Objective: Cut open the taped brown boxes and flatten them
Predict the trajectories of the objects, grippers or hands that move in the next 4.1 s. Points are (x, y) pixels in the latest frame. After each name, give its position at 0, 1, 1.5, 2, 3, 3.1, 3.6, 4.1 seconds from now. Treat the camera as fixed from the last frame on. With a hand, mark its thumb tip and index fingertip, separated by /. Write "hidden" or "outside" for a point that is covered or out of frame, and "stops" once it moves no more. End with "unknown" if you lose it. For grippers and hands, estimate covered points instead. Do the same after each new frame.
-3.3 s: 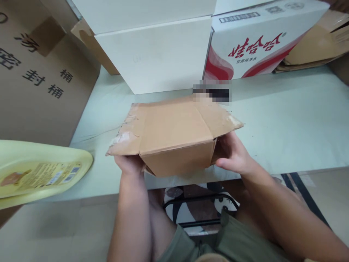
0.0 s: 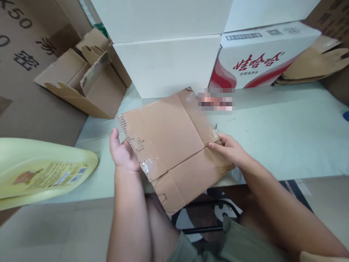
brown cardboard box with tape remnants: (174, 146) (261, 91) outside (297, 62) stops
left hand: (121, 126)/(140, 125) (140, 125)/(144, 124) (148, 125)/(151, 124) (151, 123)/(153, 123) (150, 120)/(154, 123) (148, 120)/(151, 123) (134, 124)/(139, 125) (115, 131)/(122, 132)

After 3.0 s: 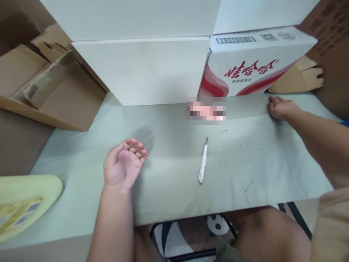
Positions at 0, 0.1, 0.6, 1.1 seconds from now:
left hand: (126, 141)/(132, 144) (122, 142)/(128, 144) (100, 151)/(109, 151) (71, 163)/(82, 163)
right hand: (267, 103)/(266, 100) (267, 109)/(267, 106) (300, 170)/(304, 170) unknown

